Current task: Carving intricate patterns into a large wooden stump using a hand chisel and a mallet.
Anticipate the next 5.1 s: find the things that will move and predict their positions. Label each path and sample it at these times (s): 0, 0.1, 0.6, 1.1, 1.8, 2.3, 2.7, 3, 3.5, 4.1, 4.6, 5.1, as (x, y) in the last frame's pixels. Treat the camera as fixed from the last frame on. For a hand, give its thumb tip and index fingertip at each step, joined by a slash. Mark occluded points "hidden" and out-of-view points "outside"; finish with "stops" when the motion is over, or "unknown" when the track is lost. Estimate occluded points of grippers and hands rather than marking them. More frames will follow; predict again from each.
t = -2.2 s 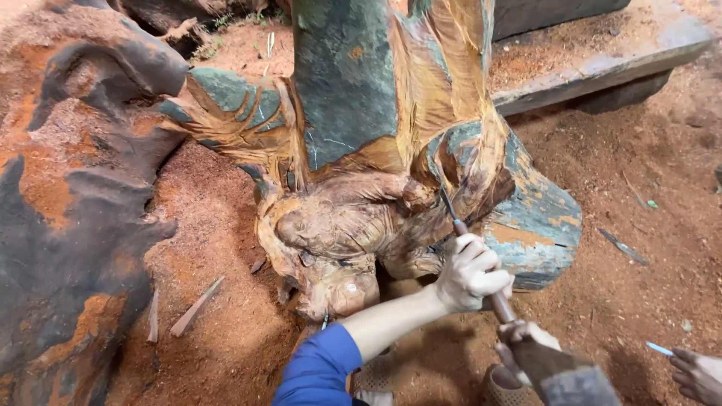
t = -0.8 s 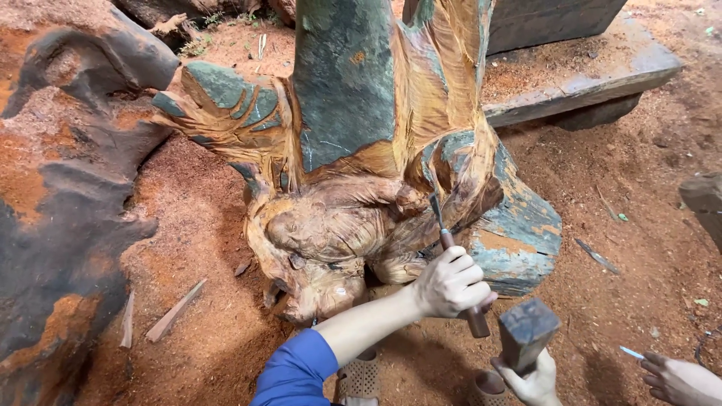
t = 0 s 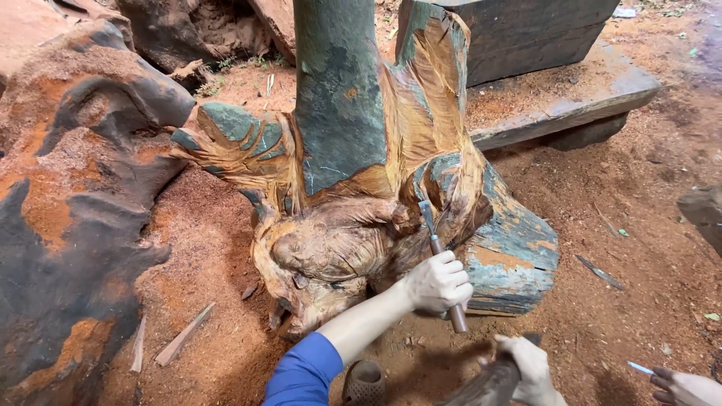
wood-handled chisel: (443, 267) (442, 268) (439, 263) (441, 259) (421, 259) (419, 256) (419, 257) (419, 260) (424, 253) (413, 291) (442, 283) (452, 267)
dark wooden mallet: (494, 381) (475, 369) (480, 368) (472, 329) (464, 337) (458, 336) (457, 363) (460, 371) (465, 362) (475, 374) (482, 381) (558, 341)
left hand: (476, 297)/(457, 295) (472, 294)/(455, 294) (466, 287)/(452, 291) (477, 281)/(459, 279) (432, 273)/(431, 274) (428, 268)/(431, 271) (426, 264)/(431, 267) (428, 259)/(432, 263) (440, 261)/(437, 258) (446, 292)/(451, 284) (486, 306)/(464, 305) (498, 290)/(475, 294)
right hand: (480, 363)/(494, 349) (479, 351)/(488, 332) (486, 348)/(488, 325) (486, 342)/(490, 325) (487, 335)/(483, 339) (483, 344)/(479, 338) (484, 342)/(479, 339) (482, 352)/(476, 337) (478, 345)/(479, 334) unknown

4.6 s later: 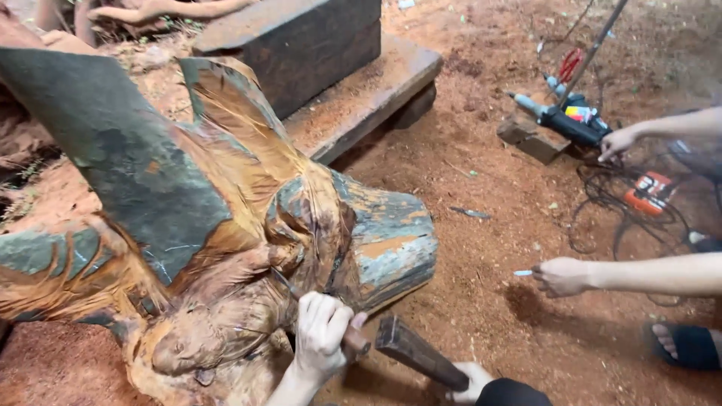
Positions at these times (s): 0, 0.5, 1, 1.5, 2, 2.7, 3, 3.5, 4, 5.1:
wood-handled chisel: (319, 314) (327, 290) (315, 278) (302, 272) (299, 279) (293, 277) (299, 276) (286, 275) (322, 275) (314, 255)
dark wooden mallet: (426, 359) (460, 291) (434, 272) (411, 268) (444, 270) (411, 279) (410, 282) (395, 275) (468, 269) (399, 269)
left hand: (364, 314)/(349, 322) (370, 292)/(357, 304) (359, 275)/(346, 285) (342, 271)/(337, 274) (327, 269)/(327, 283) (337, 273)/(328, 284) (339, 275)/(333, 280) (326, 275)/(321, 283) (358, 278)/(351, 268) (348, 252)/(338, 266)
right hand: outside/(443, 388) (449, 340)/(451, 325) (417, 316)/(424, 309) (411, 311)/(413, 305) (417, 314)/(424, 304) (415, 318)/(439, 314) (412, 320)/(423, 304) (408, 317)/(415, 300) (433, 308)/(436, 300) (402, 294)/(418, 285)

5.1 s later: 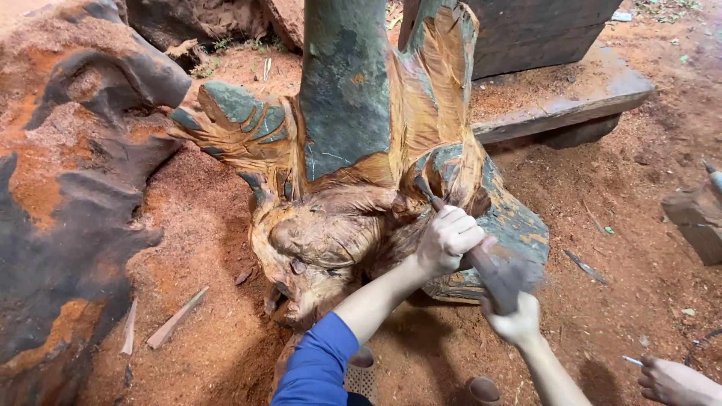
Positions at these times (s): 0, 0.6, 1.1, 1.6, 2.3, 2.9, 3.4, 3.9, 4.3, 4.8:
wood-handled chisel: (451, 219) (449, 221) (443, 212) (436, 209) (459, 232) (444, 227) (457, 232) (451, 229) (450, 227) (445, 234)
dark wooden mallet: (498, 276) (568, 336) (522, 268) (508, 258) (547, 293) (523, 282) (588, 357) (536, 273) (581, 330) (525, 277)
left hand: (488, 233)/(467, 240) (488, 228)/(471, 240) (484, 223)/(466, 228) (484, 222)/(462, 224) (499, 251)/(484, 249) (486, 243)/(473, 249) (489, 239)/(481, 244) (484, 235)/(477, 241) (480, 231)/(471, 243) (474, 233)/(466, 242)
right hand: (488, 300)/(509, 301) (494, 312)/(507, 317) (491, 301)/(507, 307) (488, 297)/(503, 305) (497, 311)/(505, 306) (493, 316)/(497, 315) (511, 313)/(519, 313) (498, 310)/(504, 308) (497, 307)/(510, 314) (493, 309)/(504, 311)

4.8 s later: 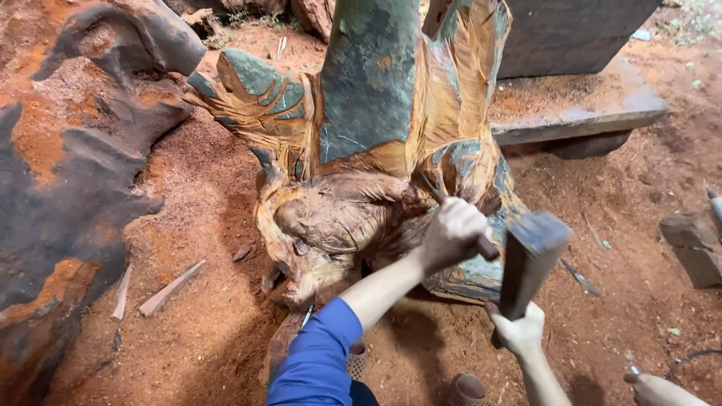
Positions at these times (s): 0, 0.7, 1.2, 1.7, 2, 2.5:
wood-handled chisel: (459, 219) (454, 211) (449, 203) (463, 221) (429, 229) (244, 343)
dark wooden mallet: (525, 271) (517, 281) (502, 261) (530, 281) (535, 306) (438, 374)
left hand: (489, 221)/(479, 229) (493, 231)/(477, 235) (495, 229)/(479, 232) (500, 242)/(486, 245) (476, 244)/(459, 248) (253, 346)/(252, 335)
right hand: (489, 299)/(500, 302) (488, 305)/(503, 314) (487, 293)/(501, 303) (489, 308)/(494, 304) (495, 326)/(502, 316) outside

